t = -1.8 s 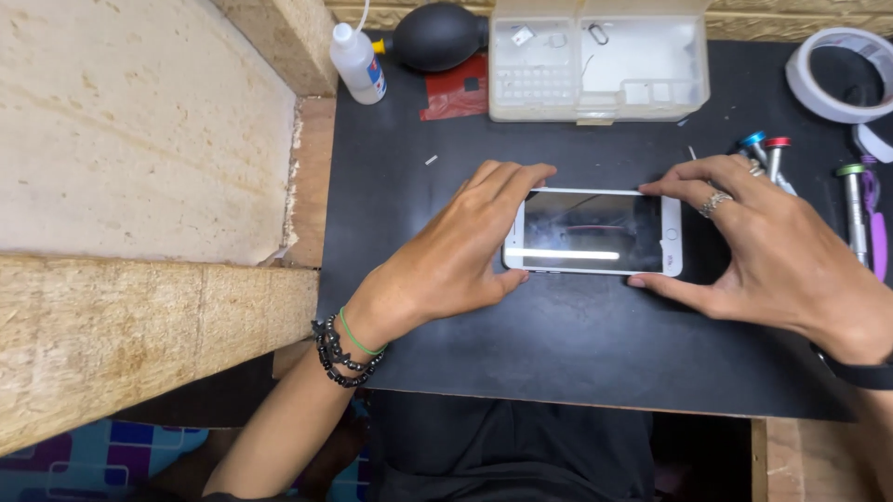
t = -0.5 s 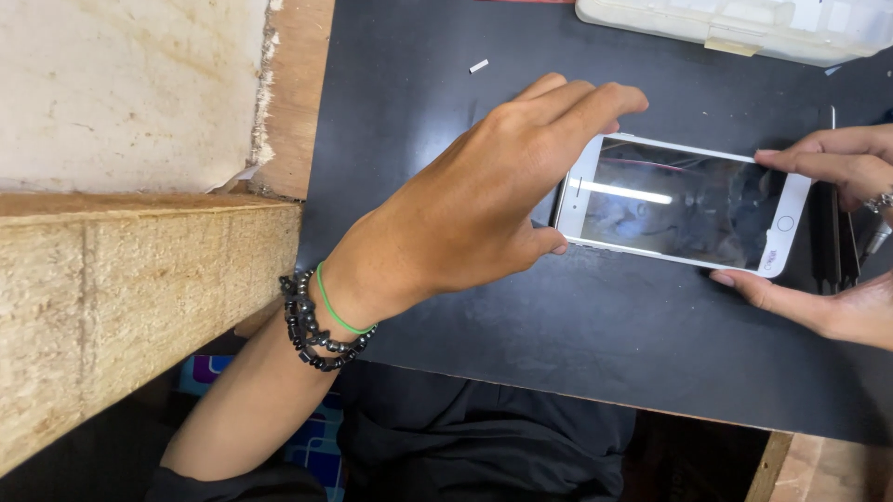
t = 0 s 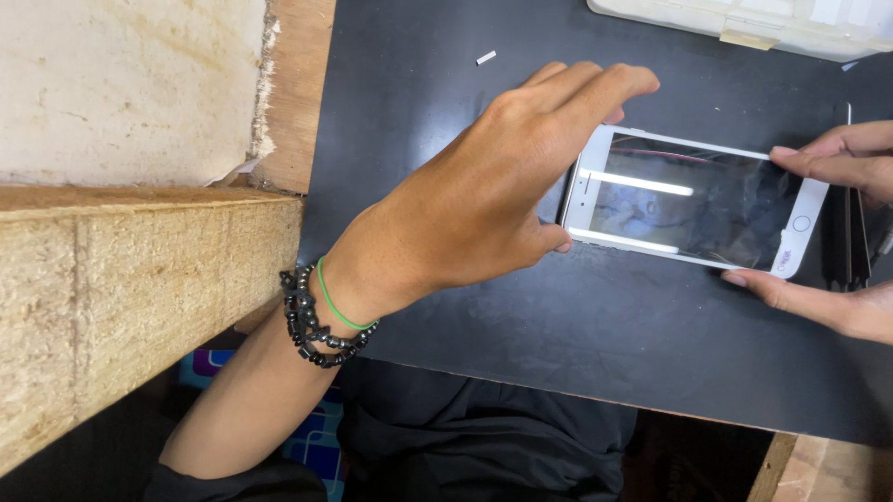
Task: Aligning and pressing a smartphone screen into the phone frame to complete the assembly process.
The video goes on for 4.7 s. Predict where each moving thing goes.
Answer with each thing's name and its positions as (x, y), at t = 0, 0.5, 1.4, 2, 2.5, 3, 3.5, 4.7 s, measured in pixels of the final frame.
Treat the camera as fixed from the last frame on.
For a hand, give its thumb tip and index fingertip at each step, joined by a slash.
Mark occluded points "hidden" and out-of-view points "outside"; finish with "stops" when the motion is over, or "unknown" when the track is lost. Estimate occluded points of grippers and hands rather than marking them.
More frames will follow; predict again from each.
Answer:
left hand: (560, 239)/(648, 107) (559, 240)/(625, 102) (558, 229)/(621, 97) (556, 251)/(621, 103) (562, 250)/(621, 111) (570, 249)/(617, 125) (569, 249)/(616, 132) (546, 227)/(538, 203)
right hand: (736, 285)/(782, 149) (735, 280)/(781, 149) (730, 281)/(775, 152) (723, 277)/(776, 150) (717, 273)/(766, 147) (716, 275)/(761, 148) (713, 274)/(757, 148) (704, 270)/(751, 147)

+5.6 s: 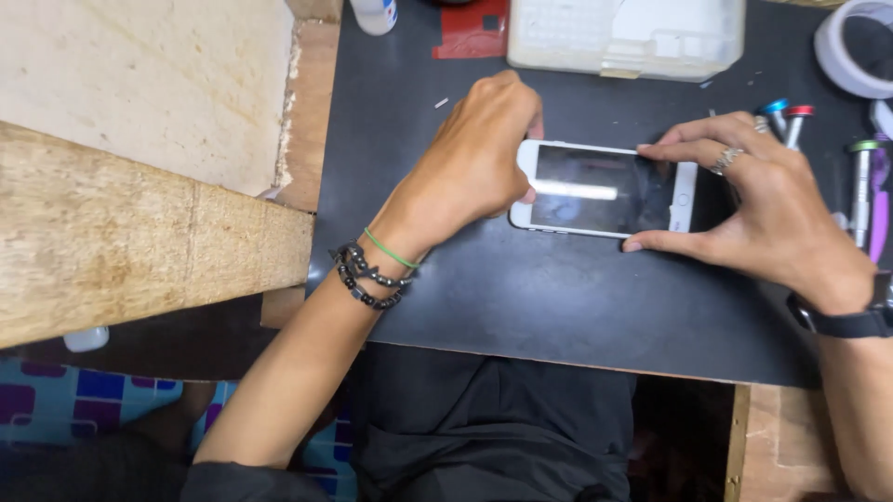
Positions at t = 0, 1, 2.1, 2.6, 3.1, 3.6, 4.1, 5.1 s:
white smartphone: (604, 190) (629, 212) (631, 204) (639, 206) stops
left hand: (527, 202)/(529, 140) (550, 203)/(524, 198) (564, 178)/(571, 177) (575, 182)/(584, 179) (583, 184)/(594, 179) (592, 186)/(597, 179) (597, 185)/(607, 182) (629, 187)/(640, 187)
right hand: (633, 251)/(649, 151) (729, 202)/(711, 188) (732, 201)/(717, 189) (731, 206)/(714, 193) stops

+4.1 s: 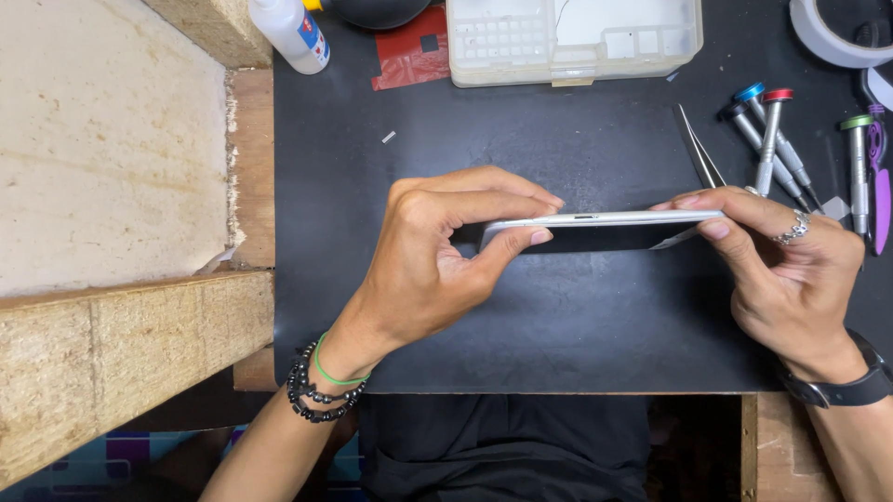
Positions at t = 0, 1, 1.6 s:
left hand: (544, 224)/(555, 220) (581, 222)/(593, 221) (606, 219)/(612, 216)

